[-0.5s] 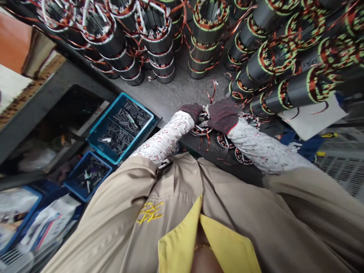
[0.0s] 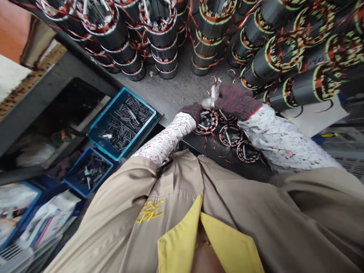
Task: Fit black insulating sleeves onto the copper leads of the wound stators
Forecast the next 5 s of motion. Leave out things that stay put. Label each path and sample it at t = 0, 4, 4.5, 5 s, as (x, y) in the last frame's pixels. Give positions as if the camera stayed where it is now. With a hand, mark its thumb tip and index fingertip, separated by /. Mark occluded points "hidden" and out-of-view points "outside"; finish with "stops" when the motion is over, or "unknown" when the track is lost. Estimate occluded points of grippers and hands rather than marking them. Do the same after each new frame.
wound stator with copper leads and white ties: (206, 121) (194, 124) (194, 124) (198, 125)
left hand: (202, 116)/(202, 110) (188, 124)/(190, 116) (190, 121)/(190, 115) (192, 118)/(191, 112)
right hand: (210, 105)/(210, 101) (198, 116)/(197, 114) (195, 118)/(199, 119) (189, 116)/(191, 115)

